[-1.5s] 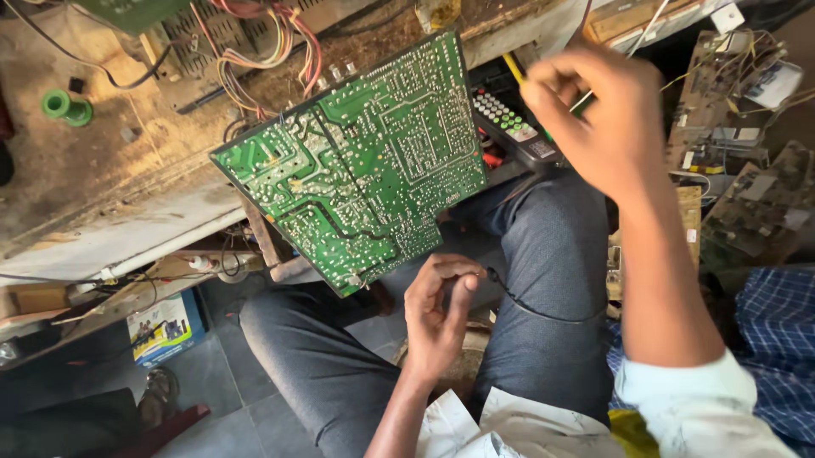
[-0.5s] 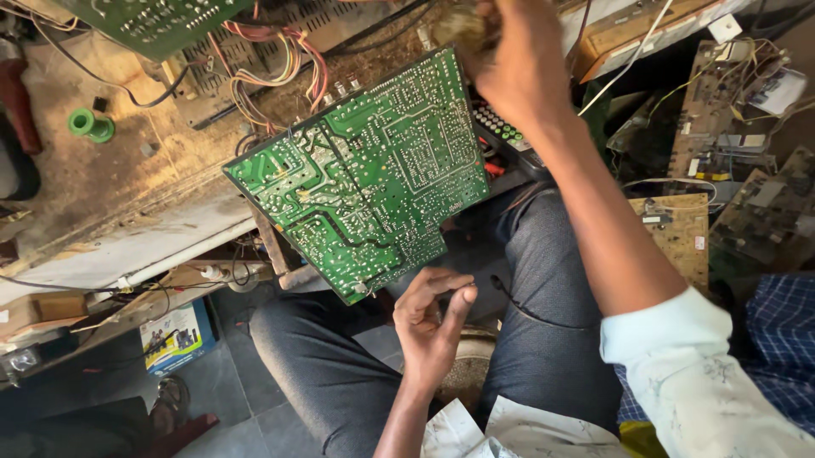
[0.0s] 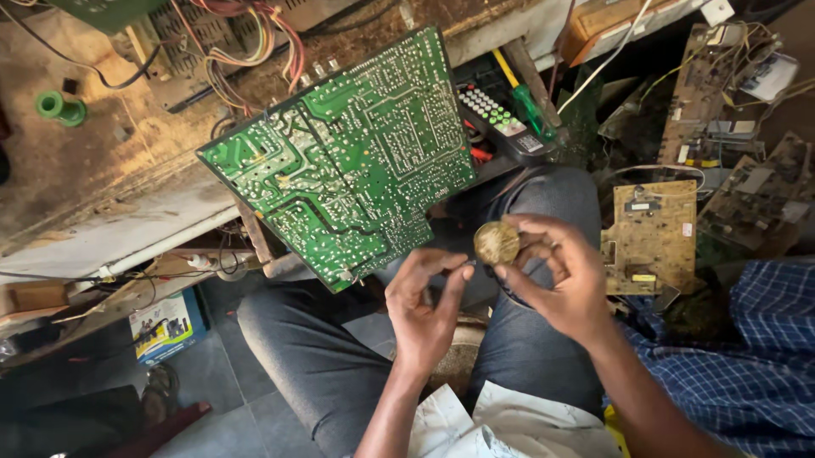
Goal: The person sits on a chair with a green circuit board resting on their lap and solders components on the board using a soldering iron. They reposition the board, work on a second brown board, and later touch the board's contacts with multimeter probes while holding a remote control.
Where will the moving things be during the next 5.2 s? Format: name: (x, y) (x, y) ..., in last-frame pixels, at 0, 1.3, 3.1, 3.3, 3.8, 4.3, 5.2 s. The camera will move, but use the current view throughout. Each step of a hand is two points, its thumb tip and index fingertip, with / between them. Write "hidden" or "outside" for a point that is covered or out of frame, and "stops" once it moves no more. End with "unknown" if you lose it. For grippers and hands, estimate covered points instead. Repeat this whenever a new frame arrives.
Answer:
small round flux tin: (497, 243) (461, 300) hidden hidden hidden hidden hidden
soldering iron with white cord: hidden hidden hidden (522, 258) (471, 262) (457, 265) (432, 263)
tiny electronic component with wire leads: (471, 262) (468, 285) (316, 322) (325, 320) (301, 320) (284, 335) (247, 338)
left hand: (470, 270)/(462, 260) (463, 297)/(456, 279) (308, 329)/(311, 319) (312, 327)/(319, 325) (289, 328)/(294, 321) (271, 333)/(273, 326) (235, 331)/(235, 327)
right hand: (503, 267)/(520, 217) (475, 325)/(494, 265) (684, 149)/(662, 161) (594, 230)/(566, 242) (528, 240)/(506, 253) (513, 241)/(487, 250) (490, 235)/(465, 252)

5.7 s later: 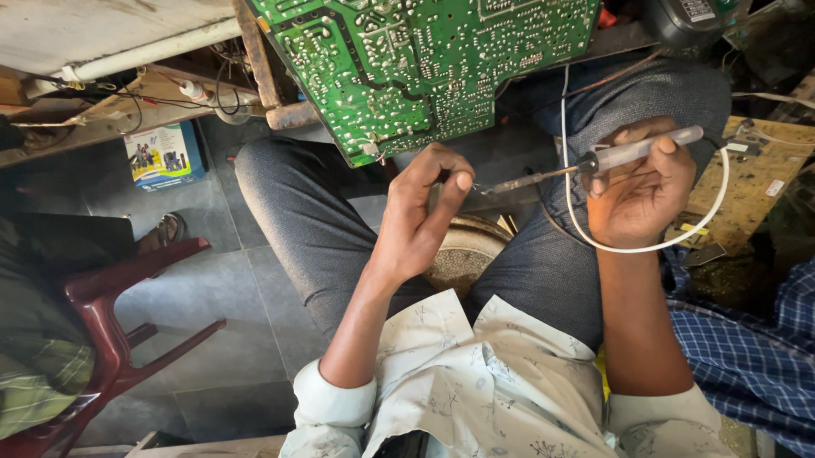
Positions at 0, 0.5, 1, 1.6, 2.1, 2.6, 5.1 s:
soldering iron with white cord: (601, 159) (604, 158) (604, 155) (779, 97) hidden hidden hidden
left hand: (465, 177)/(465, 177) (480, 180)/(476, 178) (481, 175)/(477, 174) (431, 174)/(437, 171) (417, 208)/(420, 207) (425, 224)/(430, 219) (388, 227)/(389, 214)
right hand: (671, 142)/(640, 155) (675, 145)/(646, 151) (678, 138)/(647, 146) outside unknown

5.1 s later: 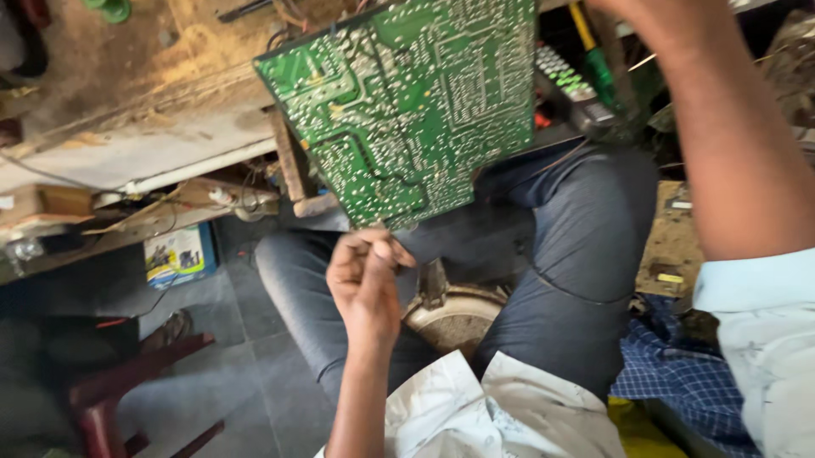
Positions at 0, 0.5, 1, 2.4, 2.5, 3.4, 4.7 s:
green and brown circuit board: (407, 102) (407, 102) (418, 117) (385, 269) (384, 279) (377, 141) (355, 161)
left hand: (383, 245)/(383, 235) (305, 204)/(290, 180) (313, 174)/(328, 144) (372, 415)/(296, 315) (398, 423)/(300, 333) (476, 200)/(431, 172) (435, 222)/(409, 189)

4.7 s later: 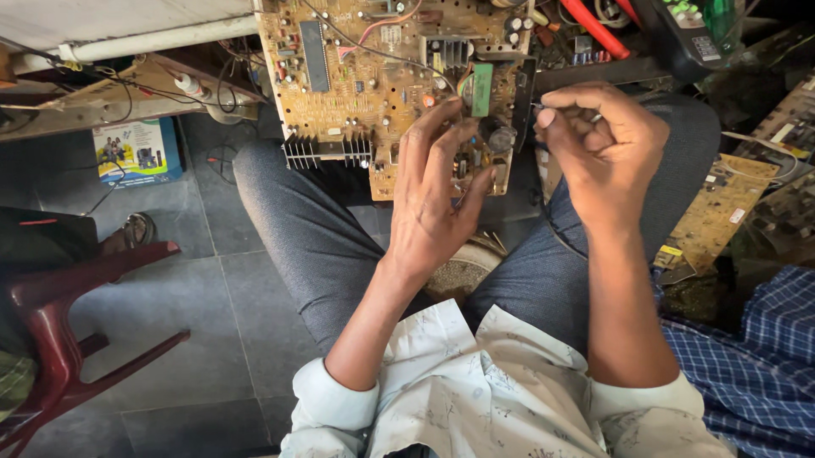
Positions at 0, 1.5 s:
green and brown circuit board: (401, 70) (413, 97)
tiny electronic component with wire leads: (537, 106) (506, 182)
left hand: (486, 169)/(468, 122) (498, 189)/(494, 179)
right hand: (547, 113)/(550, 97) (515, 180)/(515, 172)

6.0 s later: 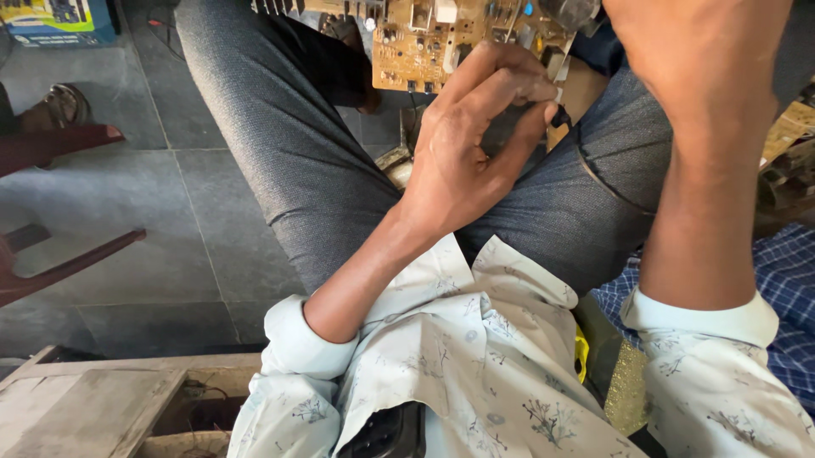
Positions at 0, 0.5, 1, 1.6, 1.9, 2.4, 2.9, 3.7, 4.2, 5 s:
green and brown circuit board: (446, 32) (435, 13) outside outside outside outside outside outside outside outside
left hand: (546, 111)/(546, 100) (557, 116)/(559, 102) (554, 112)/(560, 90) (561, 101)/(567, 80) (562, 100)/(570, 77) (519, 111)/(524, 84) (522, 123)/(509, 38) (512, 96)/(508, 44) (490, 107)/(509, 52) (496, 108)/(510, 52)

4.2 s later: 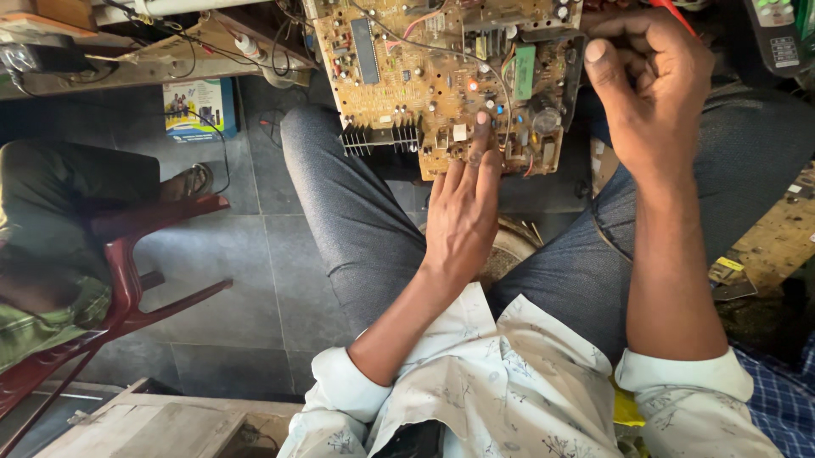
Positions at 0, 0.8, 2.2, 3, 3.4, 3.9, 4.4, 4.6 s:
green and brown circuit board: (446, 70) (456, 78) (521, 106) (504, 115) (504, 114) (508, 115) (515, 102) (516, 93)
left hand: (482, 189)/(491, 149) (489, 190)/(494, 148) (538, 203)/(536, 170) (527, 205)/(529, 173) (528, 204)/(529, 169) (544, 210)/(539, 172) (622, 204)/(599, 146) (623, 200)/(604, 142)
right hand: (591, 46)/(596, 36) (597, 47)/(602, 39) (632, 101)/(638, 86) (623, 106)/(624, 90) (627, 108)/(624, 90) (622, 103)/(626, 95) (636, 103)/(635, 87) (633, 106)/(641, 82)

